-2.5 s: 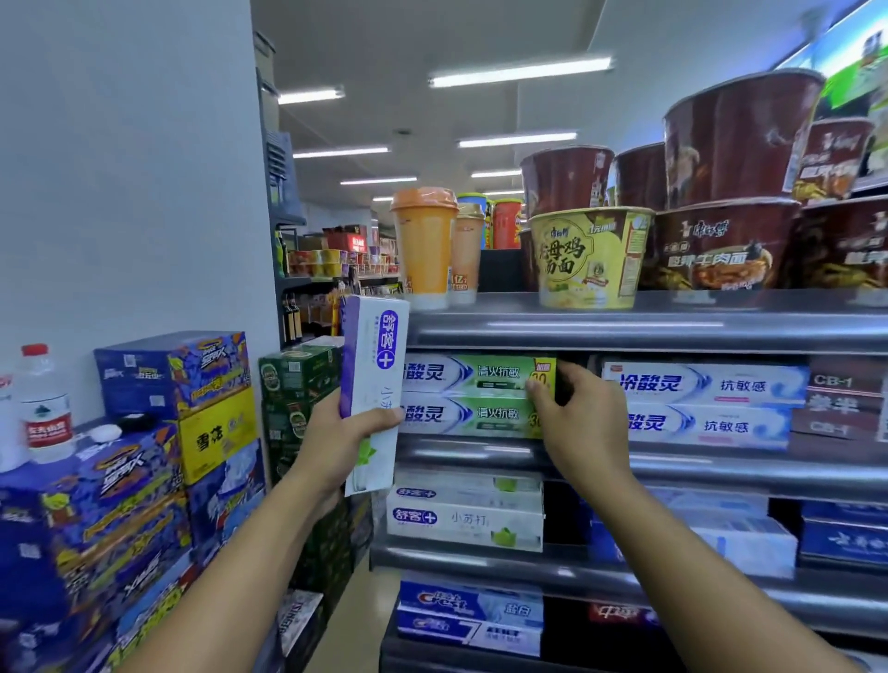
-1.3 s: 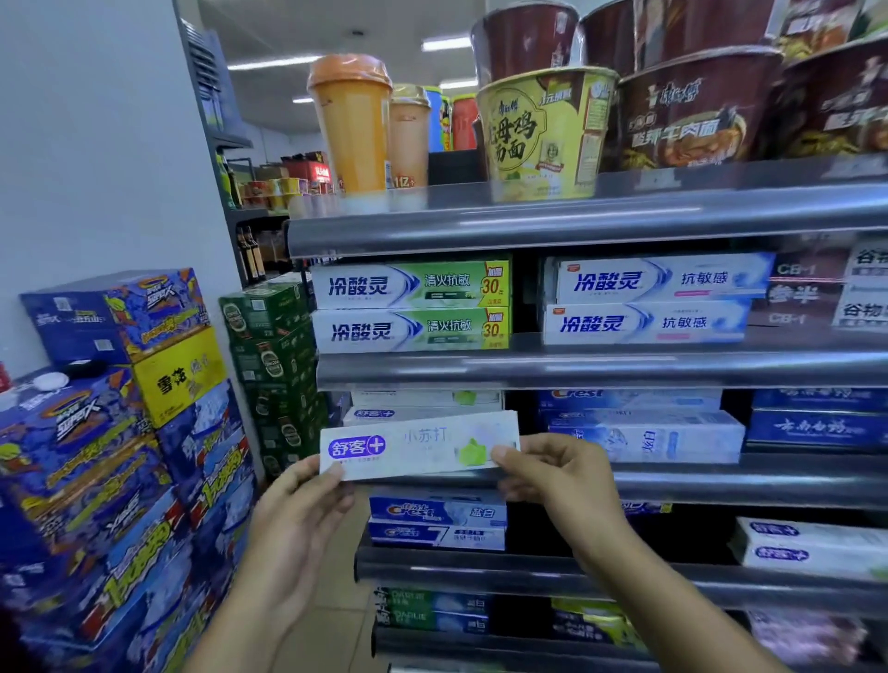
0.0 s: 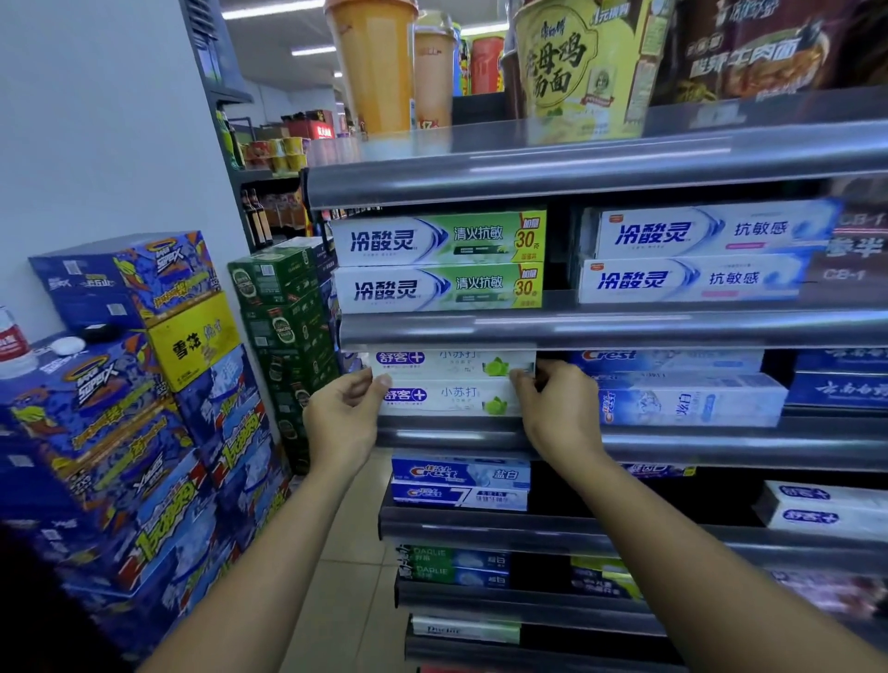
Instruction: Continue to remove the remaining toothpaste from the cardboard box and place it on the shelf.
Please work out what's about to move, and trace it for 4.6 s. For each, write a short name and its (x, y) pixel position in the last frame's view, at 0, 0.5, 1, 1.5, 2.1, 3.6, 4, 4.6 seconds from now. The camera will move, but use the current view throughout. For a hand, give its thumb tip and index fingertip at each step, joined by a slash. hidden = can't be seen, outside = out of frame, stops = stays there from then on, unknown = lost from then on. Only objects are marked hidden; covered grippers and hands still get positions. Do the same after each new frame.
left hand: (387, 377)/(372, 370) (442, 491)/(442, 482) outside outside outside outside outside (704, 670)/(686, 632)
right hand: (519, 368)/(524, 393) (605, 482)/(603, 475) outside outside outside unknown

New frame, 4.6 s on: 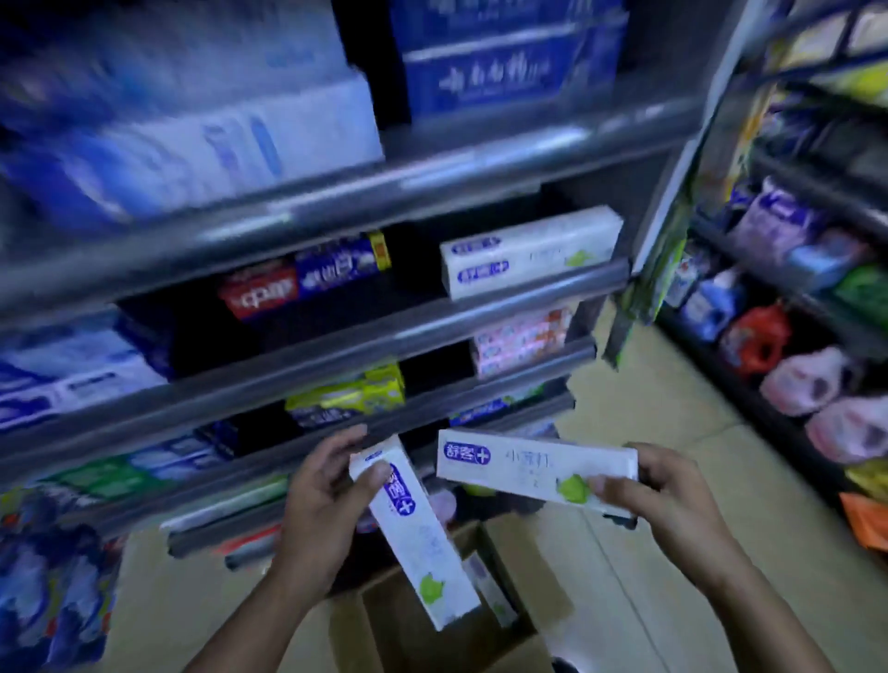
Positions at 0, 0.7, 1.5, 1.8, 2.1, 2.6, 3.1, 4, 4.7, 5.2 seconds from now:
white and purple toothpaste box: (536, 472) (594, 293) (550, 208) (550, 204) (524, 202) hidden hidden hidden hidden hidden
white and purple toothpaste box: (415, 531) (414, 456) (478, 402) (478, 392) (463, 362) (472, 342) (512, 285) (532, 254) hidden hidden
white and purple toothpaste box: (531, 237) (531, 237) (531, 237) (531, 237) (526, 230) (509, 218) stops
white and purple toothpaste box: (534, 264) (534, 264) (534, 264) (534, 264) (522, 247) (508, 234) stops
left hand: (381, 471)/(370, 440) (418, 327)/(456, 293) (487, 253)/(457, 225) (478, 251)/(499, 216) (457, 241)/(467, 258) (430, 216)/(440, 241) (402, 254)/(417, 246) (463, 270)/(440, 260) (473, 609)/(465, 598) unknown
right hand: (593, 486)/(602, 494) (673, 288)/(647, 284) (608, 201)/(608, 202) (606, 203)/(607, 206) (582, 194)/(588, 215) (575, 215)/(584, 209) (581, 293)/(597, 268) (596, 230)/(602, 203) (531, 571)/(531, 562) (507, 628)/(503, 622)

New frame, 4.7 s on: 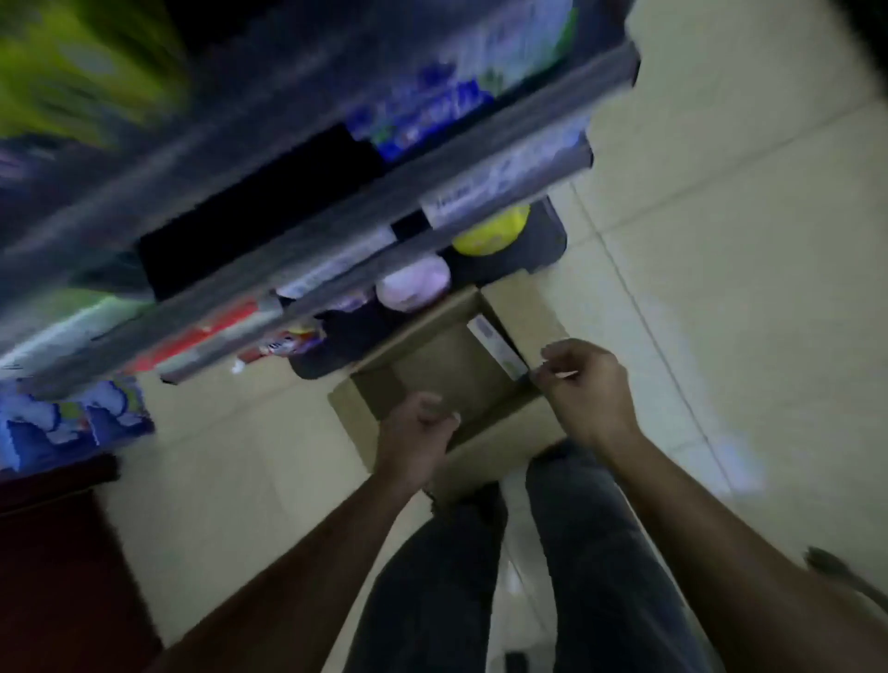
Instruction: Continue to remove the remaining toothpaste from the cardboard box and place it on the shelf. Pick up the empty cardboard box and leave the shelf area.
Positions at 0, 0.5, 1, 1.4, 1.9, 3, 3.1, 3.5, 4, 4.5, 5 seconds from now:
white and purple toothpaste box: (497, 347) (497, 347) (495, 365) (481, 372) hidden hidden hidden hidden hidden hidden hidden
open brown cardboard box: (451, 382) (451, 382) (451, 382) (451, 382) (451, 382) (451, 382) (451, 382) (451, 382) (451, 382) (451, 382) (429, 408)
right hand: (536, 371)/(537, 358) (512, 400)/(507, 395) (513, 400)/(516, 390) (489, 382)/(512, 353) (606, 419)/(597, 334) unknown

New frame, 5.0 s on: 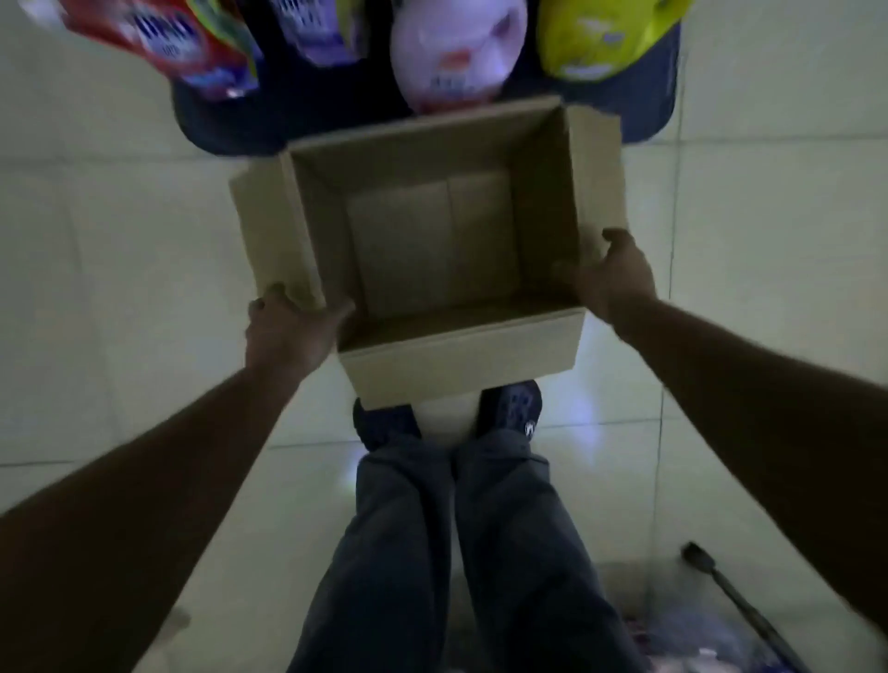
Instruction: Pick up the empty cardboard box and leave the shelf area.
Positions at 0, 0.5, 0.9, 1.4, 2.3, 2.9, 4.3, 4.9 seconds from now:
open brown cardboard box: (437, 250) (446, 302) hidden hidden hidden hidden hidden hidden
left hand: (355, 296)/(290, 293) (327, 353)/(311, 342) outside/(145, 620) unknown
right hand: (553, 262)/(599, 238) (574, 322)/(584, 323) outside outside outside unknown

